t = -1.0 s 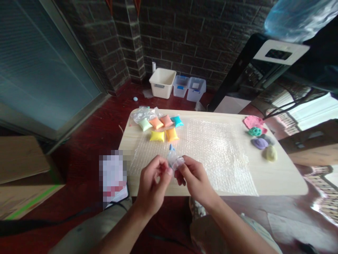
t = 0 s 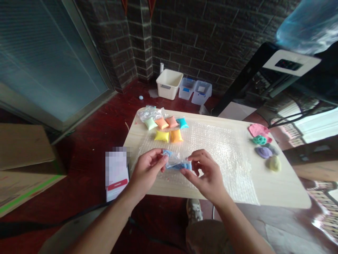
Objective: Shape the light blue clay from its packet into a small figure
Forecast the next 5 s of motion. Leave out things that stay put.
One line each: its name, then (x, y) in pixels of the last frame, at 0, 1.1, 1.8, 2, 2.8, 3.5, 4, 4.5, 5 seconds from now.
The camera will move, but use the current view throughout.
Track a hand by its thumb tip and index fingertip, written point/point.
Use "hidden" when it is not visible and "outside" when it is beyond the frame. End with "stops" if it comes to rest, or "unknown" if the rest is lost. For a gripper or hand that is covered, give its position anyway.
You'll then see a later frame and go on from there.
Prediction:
clear plastic packet with light blue clay bits: (176, 160) (174, 161) (174, 162) (175, 161) (180, 167) (178, 171) (175, 172) stops
left hand: (170, 156)/(169, 156) (165, 158)/(163, 152) (163, 156)/(160, 152) (164, 157)/(161, 152) (165, 169)/(175, 169) (169, 161)/(171, 166) (166, 159)/(168, 166) (161, 157)/(163, 165) (163, 158)/(165, 166)
right hand: (183, 169)/(187, 164) (183, 163)/(184, 166) (187, 165)/(187, 169) (183, 167)/(183, 167) (187, 166)/(174, 166) (173, 182)/(166, 171) (173, 182)/(164, 174) (166, 186)/(161, 175) (166, 184)/(162, 176)

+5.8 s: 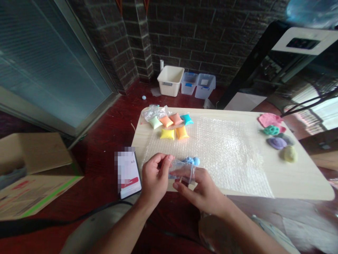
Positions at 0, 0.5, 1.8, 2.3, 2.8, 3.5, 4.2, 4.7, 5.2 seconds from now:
clear plastic packet with light blue clay bits: (182, 171) (181, 171) (180, 174) (181, 172) (181, 170) (174, 182) (191, 195) (197, 192) (190, 192)
left hand: (170, 155)/(173, 161) (168, 157)/(171, 164) (170, 157)/(172, 164) (172, 159)/(174, 163) (170, 155)/(173, 161) (162, 165)/(165, 172) (177, 185)/(175, 195) (182, 181)/(180, 190) (175, 177)/(174, 188)
right hand: (176, 184)/(169, 172) (176, 182)/(169, 172) (175, 186)/(168, 172) (180, 179)/(170, 182) (182, 179)/(170, 173) (170, 190)/(174, 211) (185, 225)/(191, 208) (196, 210)/(189, 217) (185, 212)/(179, 199)

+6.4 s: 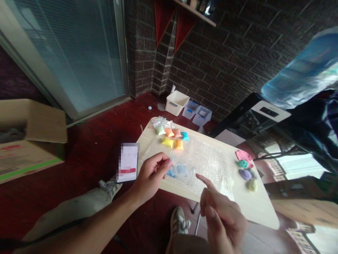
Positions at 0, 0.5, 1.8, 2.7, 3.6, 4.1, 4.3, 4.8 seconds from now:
clear plastic packet with light blue clay bits: (182, 171) (180, 174) (183, 165) (176, 168) (178, 166) (180, 163) (179, 165) (176, 169)
left hand: (173, 161)/(170, 169) (176, 163)/(174, 172) (177, 153)/(175, 161) (174, 161)/(172, 168) (172, 160)/(170, 167) (171, 156)/(170, 164) (173, 158)/(171, 165) (173, 161)/(170, 169)
right hand: (211, 205)/(210, 228) (179, 209)/(187, 222) (175, 171)/(174, 164) (176, 179)/(173, 182) (173, 172)/(171, 169) (178, 165)/(172, 170) (175, 169)/(169, 175) (174, 175)/(174, 184)

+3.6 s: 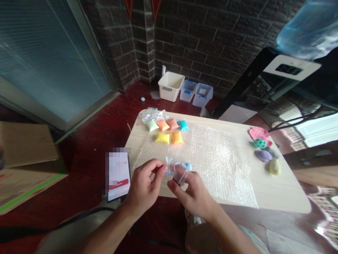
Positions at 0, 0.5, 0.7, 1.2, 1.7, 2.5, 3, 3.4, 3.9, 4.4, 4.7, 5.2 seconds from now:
clear plastic packet with light blue clay bits: (176, 171) (177, 169) (177, 170) (174, 176) (174, 178) (177, 169) (176, 169) (174, 175) (176, 168) (175, 175) (176, 169) (169, 181)
left hand: (167, 166)/(166, 174) (164, 162)/(164, 171) (167, 163)/(166, 172) (168, 167)/(166, 178) (168, 168)/(166, 180) (164, 166)/(163, 177) (165, 168)/(160, 179) (167, 171)/(163, 179) (163, 165)/(161, 176) (166, 169)/(163, 179) (161, 164)/(160, 175) (168, 170)/(161, 184)
right hand: (170, 182)/(167, 178) (175, 172)/(167, 179) (171, 178)/(166, 187) (172, 185)/(173, 197) (172, 187)/(167, 194) (178, 180)/(165, 173) (172, 181)/(163, 174) (171, 185)/(165, 185) (175, 178)/(163, 176) (176, 185)/(172, 186) (176, 180)/(168, 182) (170, 194)/(171, 205)

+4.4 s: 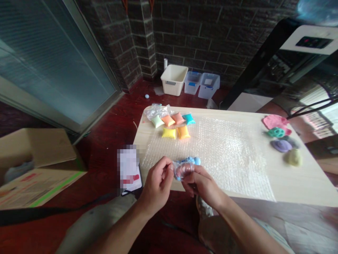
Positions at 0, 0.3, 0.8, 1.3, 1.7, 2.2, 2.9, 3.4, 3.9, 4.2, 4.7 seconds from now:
clear plastic packet with light blue clay bits: (183, 170) (184, 163) (178, 176) (178, 171) (180, 167) (180, 173) (181, 169) (178, 172) stops
left hand: (173, 164)/(172, 175) (169, 159)/(168, 170) (176, 165)/(170, 179) (171, 164)/(166, 176) (172, 162)/(169, 171) (175, 166)/(175, 174) (173, 161)/(170, 170) (172, 161)/(169, 172) (172, 157)/(172, 167) (173, 159)/(174, 167) (172, 158)/(172, 168)
right hand: (185, 180)/(181, 181) (185, 175)/(177, 177) (179, 189)/(181, 199) (180, 185)/(170, 189) (183, 184)/(172, 180) (186, 191)/(174, 183) (186, 179)/(170, 174) (183, 183)/(172, 181) (183, 184)/(168, 168) (180, 188)/(167, 187) (180, 188)/(167, 181)

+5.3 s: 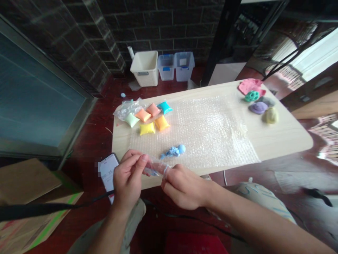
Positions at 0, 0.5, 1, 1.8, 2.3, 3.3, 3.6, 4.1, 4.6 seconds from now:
clear plastic packet with light blue clay bits: (156, 168) (158, 168) (158, 169) (161, 170) (159, 156) (159, 170) (163, 165) (166, 161) (166, 159)
left hand: (146, 156)/(151, 165) (148, 157)/(151, 168) (144, 154)/(150, 166) (150, 156)/(153, 169) (142, 156)/(144, 169) (147, 156)/(145, 168) (155, 156)/(157, 160) (165, 161)/(168, 166) (164, 160)/(169, 165)
right hand: (162, 185)/(151, 179) (163, 182)/(159, 187) (159, 186)/(144, 171) (156, 190)/(148, 178) (159, 163)/(147, 162) (169, 182)/(151, 169) (169, 165)/(166, 167) (167, 162)/(166, 162) (169, 158)/(167, 156)

